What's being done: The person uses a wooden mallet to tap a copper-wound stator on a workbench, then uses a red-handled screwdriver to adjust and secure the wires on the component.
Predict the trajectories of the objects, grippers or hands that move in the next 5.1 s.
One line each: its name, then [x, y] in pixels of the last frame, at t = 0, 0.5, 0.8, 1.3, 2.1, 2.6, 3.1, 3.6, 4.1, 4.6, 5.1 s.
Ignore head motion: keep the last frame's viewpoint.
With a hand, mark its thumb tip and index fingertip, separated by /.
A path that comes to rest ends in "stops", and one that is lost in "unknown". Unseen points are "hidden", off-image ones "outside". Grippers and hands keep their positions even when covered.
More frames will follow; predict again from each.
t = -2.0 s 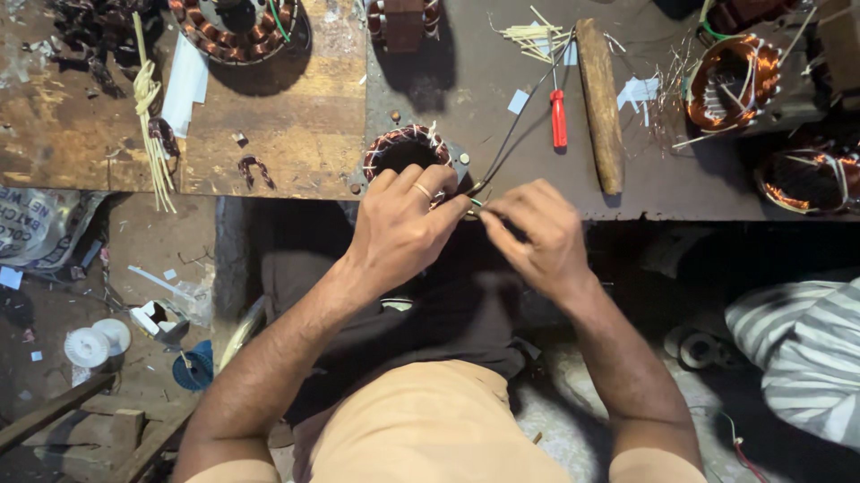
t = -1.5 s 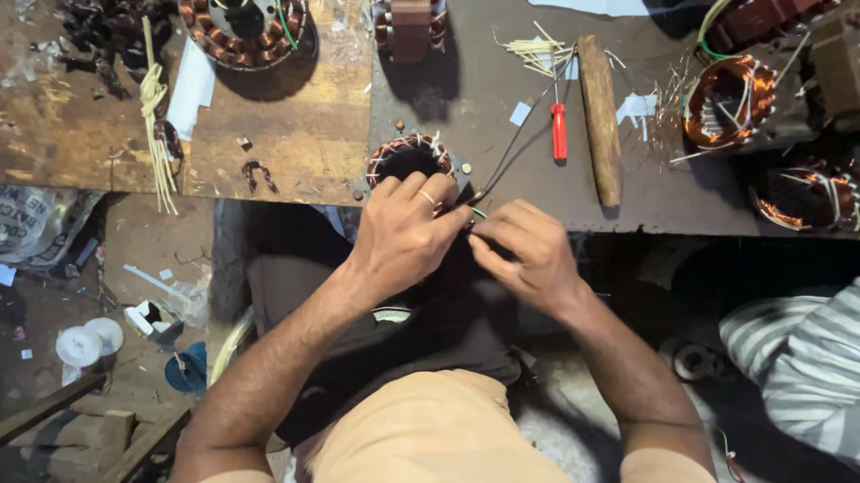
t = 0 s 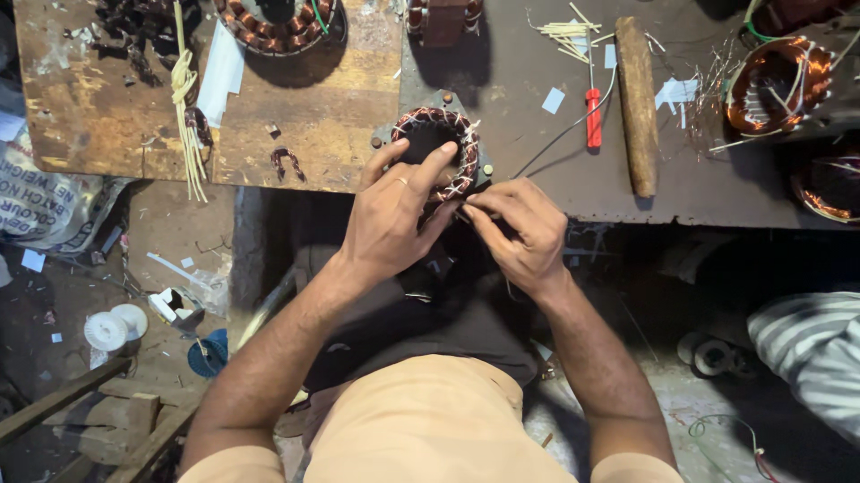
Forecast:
red-handled screwdriver: [593, 99] [593, 99] [593, 99] [593, 99] [593, 99] [593, 99] [616, 139] [577, 223] [519, 215] [513, 210] [512, 209]
left hand: [452, 203]/[448, 145] [453, 204]/[455, 158] [452, 212]/[456, 153] [458, 212]/[458, 164] [456, 209]/[457, 191] [448, 213]/[448, 204] [456, 209]/[457, 192] [457, 211]/[453, 202] [456, 209]/[454, 204] [453, 211]/[460, 207] [455, 211]/[454, 195]
right hand: [469, 207]/[475, 194] [463, 211]/[468, 199] [468, 211]/[469, 194] [471, 204]/[478, 191] [474, 201]/[482, 183] [581, 145]/[594, 131] [623, 161]/[646, 149] [562, 220]/[593, 206] [514, 225]/[543, 205] [510, 220]/[538, 197] [515, 219]/[537, 193]

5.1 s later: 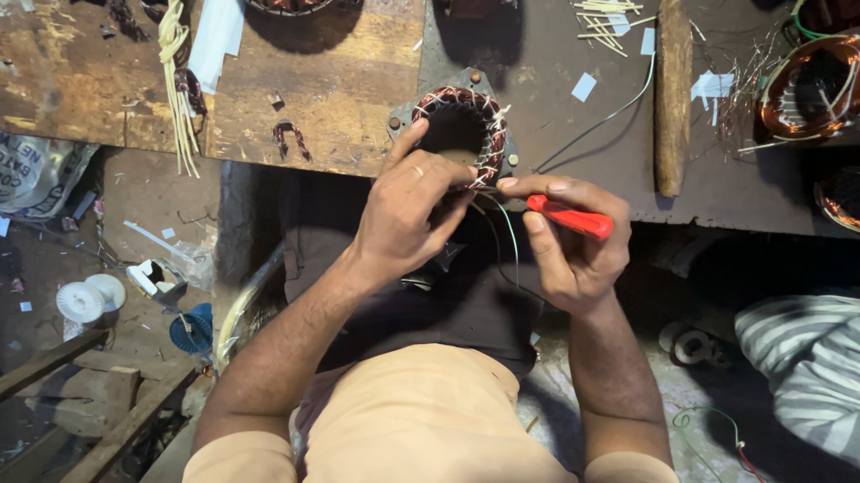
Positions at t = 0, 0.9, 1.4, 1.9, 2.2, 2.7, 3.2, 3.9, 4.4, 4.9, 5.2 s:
right hand: [532, 211]/[564, 185] [522, 209]/[546, 190] [526, 207]/[547, 189] [524, 207]/[546, 186] [523, 208]/[544, 192] [521, 211]/[544, 193] [519, 213]/[555, 195] [517, 214]/[555, 198] [510, 208]/[543, 191] [521, 211]/[550, 194] [521, 211]/[543, 194]

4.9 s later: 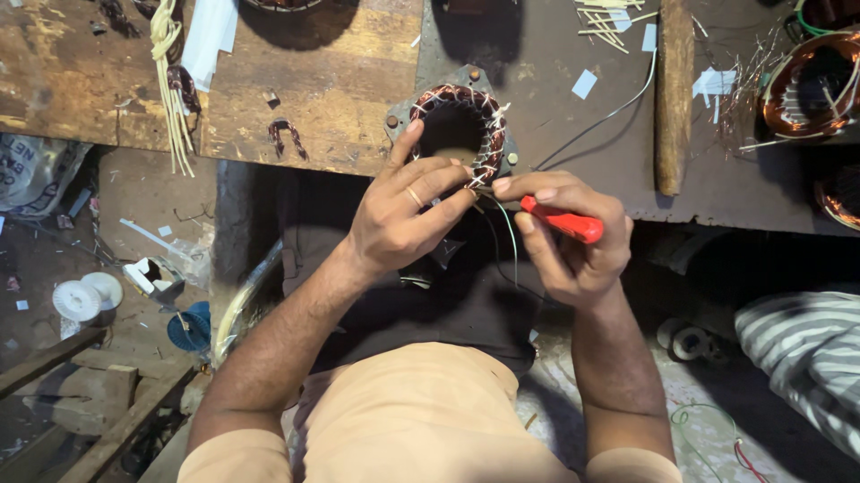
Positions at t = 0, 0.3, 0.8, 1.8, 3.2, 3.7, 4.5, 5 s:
red-handled screwdriver: [536, 208] [534, 208] [535, 194] [524, 197] [563, 234] [545, 234] stops
left hand: [462, 200]/[471, 190] [465, 194]/[468, 188] [460, 200]/[468, 188] [469, 195]/[467, 173] [466, 198]/[471, 165] [464, 200]/[474, 163] [464, 201]/[474, 170] [466, 203]/[475, 171]
right hand: [520, 209]/[551, 191] [521, 208]/[544, 191] [523, 200]/[541, 178] [513, 200]/[534, 178] [550, 234]/[575, 223] [533, 233]/[553, 229] stops

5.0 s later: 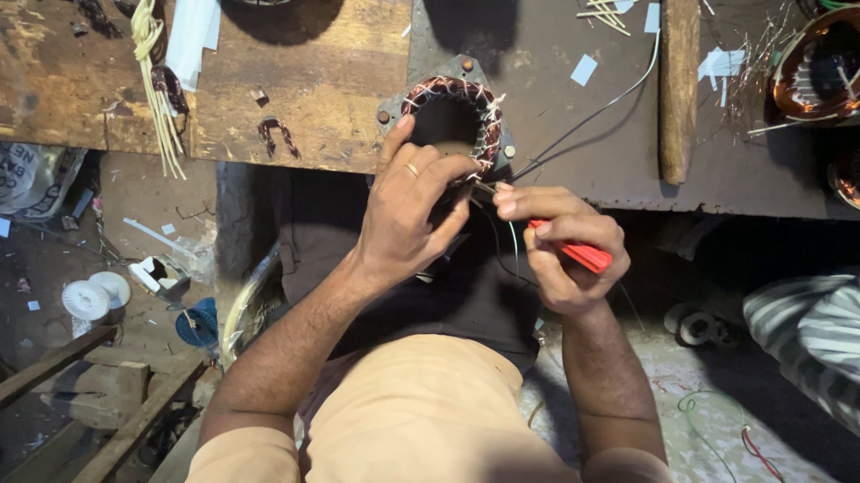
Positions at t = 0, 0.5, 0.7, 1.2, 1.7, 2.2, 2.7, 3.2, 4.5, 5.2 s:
red-handled screwdriver: [544, 229] [540, 229] [535, 233] [543, 230] [528, 239] [522, 247] [509, 249] [514, 236] [516, 247] [523, 240]
right hand: [531, 229]/[551, 225] [531, 235]/[540, 229] [526, 239]/[537, 229] [535, 235]/[549, 227] [516, 245]/[526, 235] [498, 255]/[515, 251] [484, 260]/[499, 251] [499, 245]/[504, 235] [502, 247]/[511, 245] [520, 246]/[525, 237]

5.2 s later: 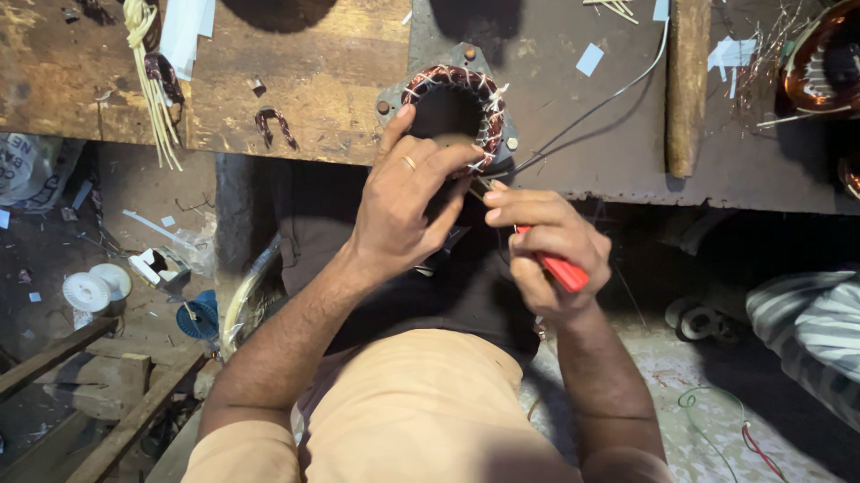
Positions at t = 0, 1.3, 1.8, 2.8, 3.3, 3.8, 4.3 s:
red-handled screwdriver: [529, 237] [586, 224] [589, 229] [500, 205] [546, 186] [530, 178] [527, 174]
left hand: [463, 186]/[474, 149] [478, 167]/[465, 165] [463, 182]/[478, 161] [461, 175]/[458, 174] [456, 181]/[466, 170] [462, 187]/[472, 174] [459, 188]/[470, 175]
right hand: [526, 243]/[532, 235] [576, 222]/[597, 211] [578, 222]/[598, 214] [503, 199]/[480, 159] [499, 160]/[506, 139] [487, 164]/[487, 146] [484, 168]/[486, 151]

